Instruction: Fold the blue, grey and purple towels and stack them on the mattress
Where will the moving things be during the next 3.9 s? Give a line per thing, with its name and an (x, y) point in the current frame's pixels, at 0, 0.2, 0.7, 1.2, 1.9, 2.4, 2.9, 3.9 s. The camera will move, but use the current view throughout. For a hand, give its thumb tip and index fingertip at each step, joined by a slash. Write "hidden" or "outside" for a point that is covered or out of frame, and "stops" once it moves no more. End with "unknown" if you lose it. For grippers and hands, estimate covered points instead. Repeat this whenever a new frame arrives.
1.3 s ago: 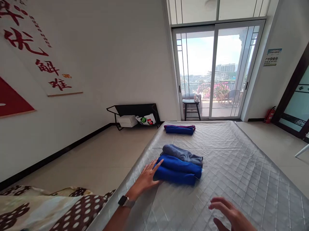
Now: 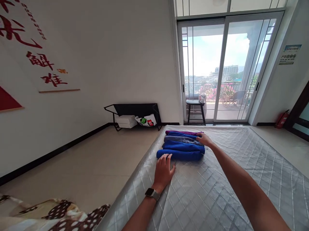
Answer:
blue towel: (183, 135) (183, 136) (182, 129) (192, 202) outside outside outside outside
left hand: (173, 162)/(173, 153) (173, 166)/(175, 163) (174, 165)/(175, 164) unknown
right hand: (196, 139)/(195, 136) (198, 138)/(198, 135) (195, 123)/(194, 121) (237, 191)/(234, 185) (249, 207)/(242, 197) (258, 212)/(249, 207) (282, 228)/(267, 227) outside

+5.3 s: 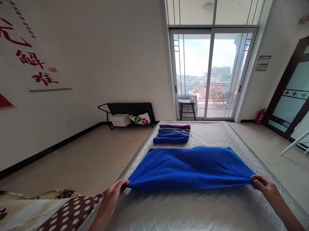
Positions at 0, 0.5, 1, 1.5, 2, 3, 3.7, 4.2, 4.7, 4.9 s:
blue towel: (191, 169) (191, 179) (194, 190) stops
left hand: (127, 178)/(126, 184) (128, 199)/(127, 197) (128, 201)/(128, 198) (183, 167)/(184, 160) (152, 166)/(152, 158) stops
right hand: (251, 178)/(253, 179) (260, 195)/(256, 196) (258, 194)/(255, 194) (187, 168)/(188, 160) (231, 163)/(234, 157) (199, 168)/(199, 160) (231, 162)/(232, 156) (187, 170)/(188, 161) (235, 163)/(237, 157) (235, 163)/(237, 157)

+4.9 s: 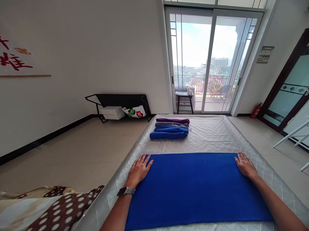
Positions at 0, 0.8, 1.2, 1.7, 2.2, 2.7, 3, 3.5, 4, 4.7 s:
right hand: (236, 158)/(238, 152) (193, 164)/(195, 155) (233, 160)/(235, 155) (204, 162)/(206, 154) (210, 175)/(213, 164) (237, 175)/(240, 165) (197, 188)/(199, 172) (249, 184)/(247, 173) (200, 165)/(200, 155) (236, 159)/(237, 152)

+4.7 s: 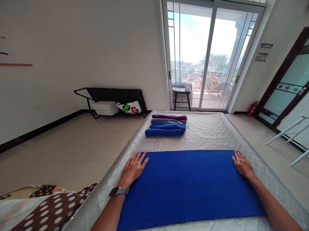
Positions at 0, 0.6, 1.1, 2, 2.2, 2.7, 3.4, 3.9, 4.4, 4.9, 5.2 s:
right hand: (233, 156)/(234, 150) (212, 156)/(213, 149) (199, 158)/(200, 150) (235, 153)/(238, 148) (216, 152)/(217, 146) (184, 161)/(186, 151) (232, 157)/(234, 151) (211, 158)/(209, 149) (206, 158)/(206, 149) (229, 156)/(231, 149) (230, 156)/(231, 149)

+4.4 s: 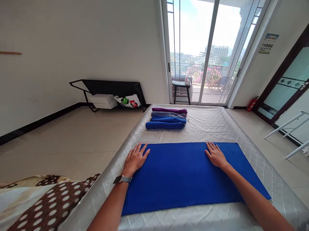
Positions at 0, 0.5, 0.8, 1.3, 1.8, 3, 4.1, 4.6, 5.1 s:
blue towel: (192, 173) (192, 173) (192, 173) (192, 173) (192, 173) (192, 173) (195, 165) (196, 170) (186, 177)
left hand: (147, 150)/(146, 143) (146, 151)/(145, 143) (146, 151)/(145, 143) (148, 150)/(146, 143) (147, 151)/(146, 143) (146, 150)/(145, 143) (235, 179)/(232, 177) (259, 195)/(257, 193) (227, 181)/(230, 180)
right hand: (206, 150)/(206, 142) (228, 148)/(230, 142) (229, 148)/(230, 142) (219, 144)/(219, 139) (197, 157)/(198, 150) (230, 170)/(231, 160) (236, 142)/(233, 142) (235, 143)/(233, 143) (227, 135)/(225, 135)

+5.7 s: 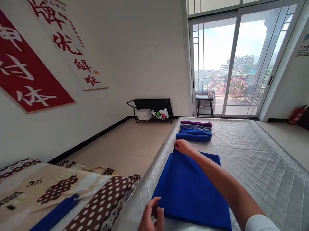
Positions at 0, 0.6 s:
right hand: (177, 147)/(174, 147) (172, 152)/(170, 152)

